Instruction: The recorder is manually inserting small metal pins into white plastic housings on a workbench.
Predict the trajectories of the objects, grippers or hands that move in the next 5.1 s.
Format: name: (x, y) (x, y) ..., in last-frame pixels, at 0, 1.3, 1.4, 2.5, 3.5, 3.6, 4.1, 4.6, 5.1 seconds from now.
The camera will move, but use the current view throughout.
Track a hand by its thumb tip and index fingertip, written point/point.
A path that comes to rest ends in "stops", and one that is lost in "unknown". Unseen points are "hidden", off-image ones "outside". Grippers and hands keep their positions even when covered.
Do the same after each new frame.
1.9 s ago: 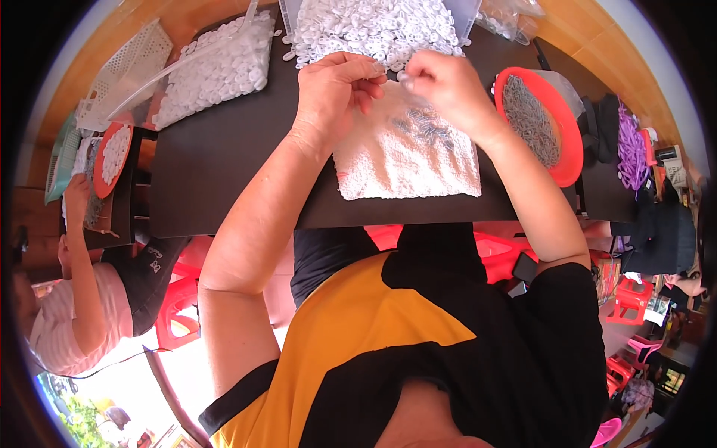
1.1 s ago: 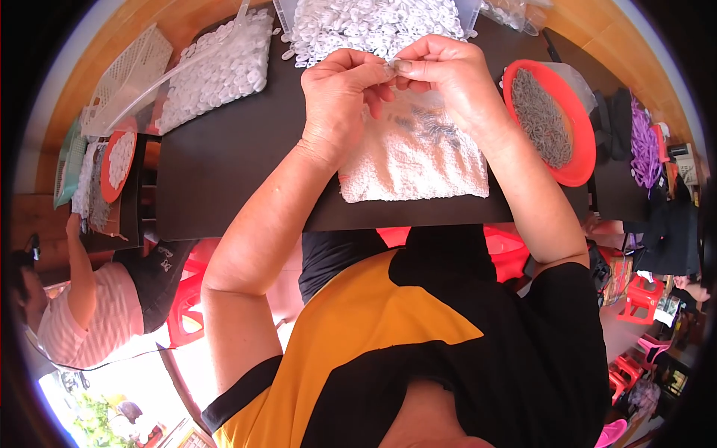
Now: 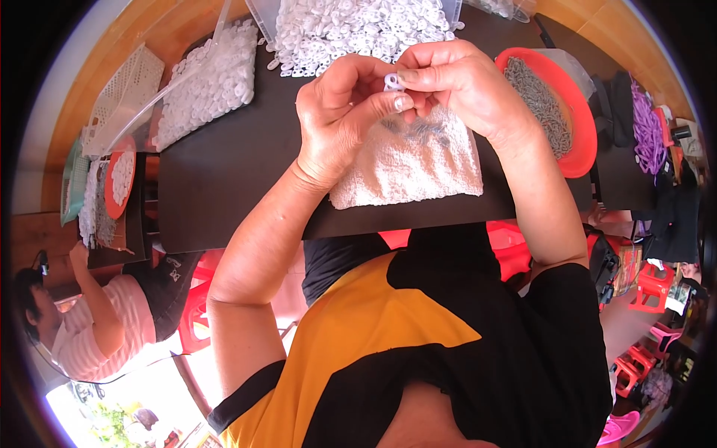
left hand: (403, 97)/(394, 77) (416, 114)/(397, 86) (415, 114)/(397, 87) (407, 100)/(394, 84) (328, 33)/(325, 30) (347, 59)/(344, 58) (348, 72)/(347, 72) (342, 68)/(339, 70) (340, 65)/(340, 68)
right hand: (403, 73)/(399, 88) (404, 80)/(402, 97) (403, 80)/(402, 98) (405, 76)/(397, 92) (385, 58)/(377, 53) (384, 59)/(379, 53) (376, 59)/(371, 57) stops

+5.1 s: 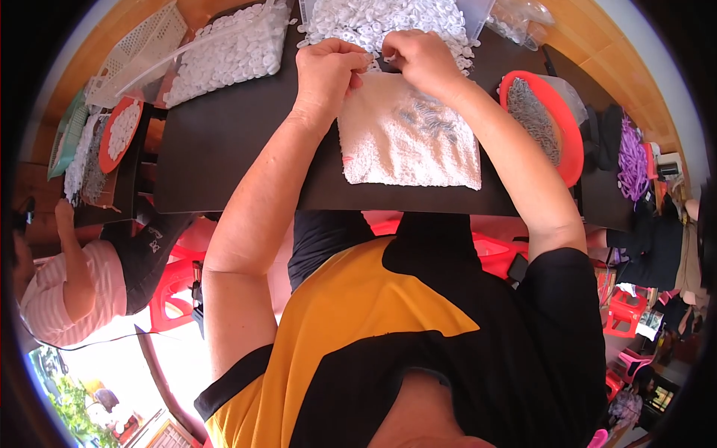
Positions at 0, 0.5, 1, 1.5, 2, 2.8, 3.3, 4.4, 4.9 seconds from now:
white plastic housing: hidden (396, 61) (397, 67) (399, 72) (403, 69) (401, 81) (396, 78) (395, 64) (392, 64)
left hand: (368, 56)/(366, 59) (387, 53)/(392, 60) (382, 85)/(386, 81) (393, 72)/(396, 71) (397, 67)/(401, 69) (398, 75)/(398, 77) (396, 78)/(394, 76) (391, 62)/(388, 62) (387, 65)/(384, 64)
right hand: (395, 57)/(390, 52) (401, 59)/(397, 44) (401, 104)/(399, 102) (419, 77)/(414, 71) (417, 68)/(412, 60) (419, 79)/(410, 71) (420, 71)/(412, 59) (419, 54)/(408, 56) (410, 56)/(402, 60)

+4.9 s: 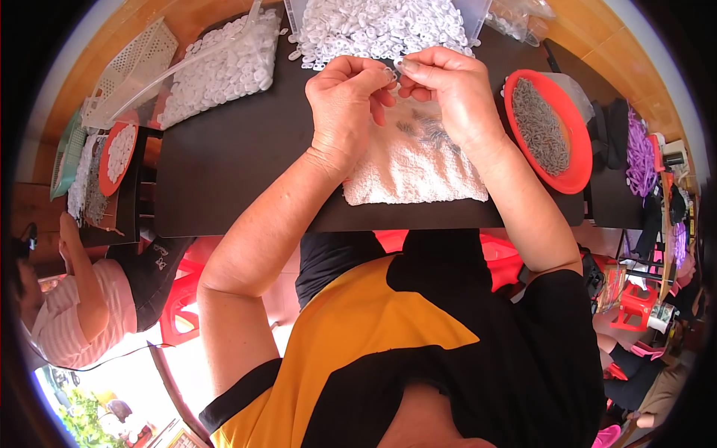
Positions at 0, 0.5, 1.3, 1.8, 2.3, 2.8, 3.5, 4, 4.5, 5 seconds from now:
white plastic housing: (390, 73) (413, 80) (413, 99) hidden hidden hidden hidden hidden hidden hidden
small metal pin: hidden hidden hidden (414, 100) hidden hidden (394, 98) (400, 105) (414, 73) (416, 65)
left hand: (385, 74)/(381, 73) (418, 92)/(409, 65) (426, 109)/(415, 96) outside (375, 65)/(373, 64) (401, 100)/(402, 106) (387, 103)/(387, 108) (385, 104)/(388, 112) (386, 63)/(374, 67) (373, 70)/(367, 63)
right hand: (409, 63)/(401, 67) (423, 70)/(421, 81) (422, 89)/(418, 105) (429, 102)/(423, 99) (419, 104)/(415, 100) (424, 97)/(419, 93) (409, 98)/(407, 98) (411, 107)/(403, 102) (424, 75)/(423, 79) (425, 66)/(425, 71)

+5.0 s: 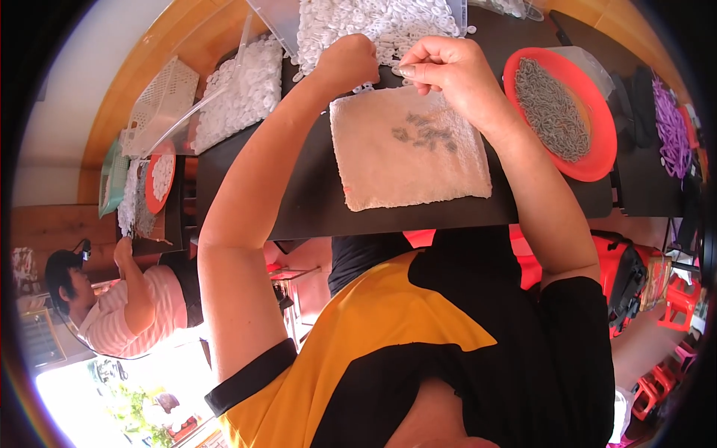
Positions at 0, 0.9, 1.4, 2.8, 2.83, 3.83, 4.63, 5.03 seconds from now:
left hand: (374, 77)/(368, 70) (383, 85)/(384, 81) (381, 85)/(382, 81) (382, 85)/(381, 82) (381, 86)/(381, 83) (389, 88)/(390, 89) (390, 94)/(393, 100) (378, 83)/(380, 86)
right hand: (406, 69)/(408, 74) (399, 77)/(396, 80) (402, 79)/(400, 78) (398, 86)/(391, 85) (398, 85)/(391, 84) (408, 84)/(401, 81) (404, 94)/(397, 90) (415, 58)/(410, 51)

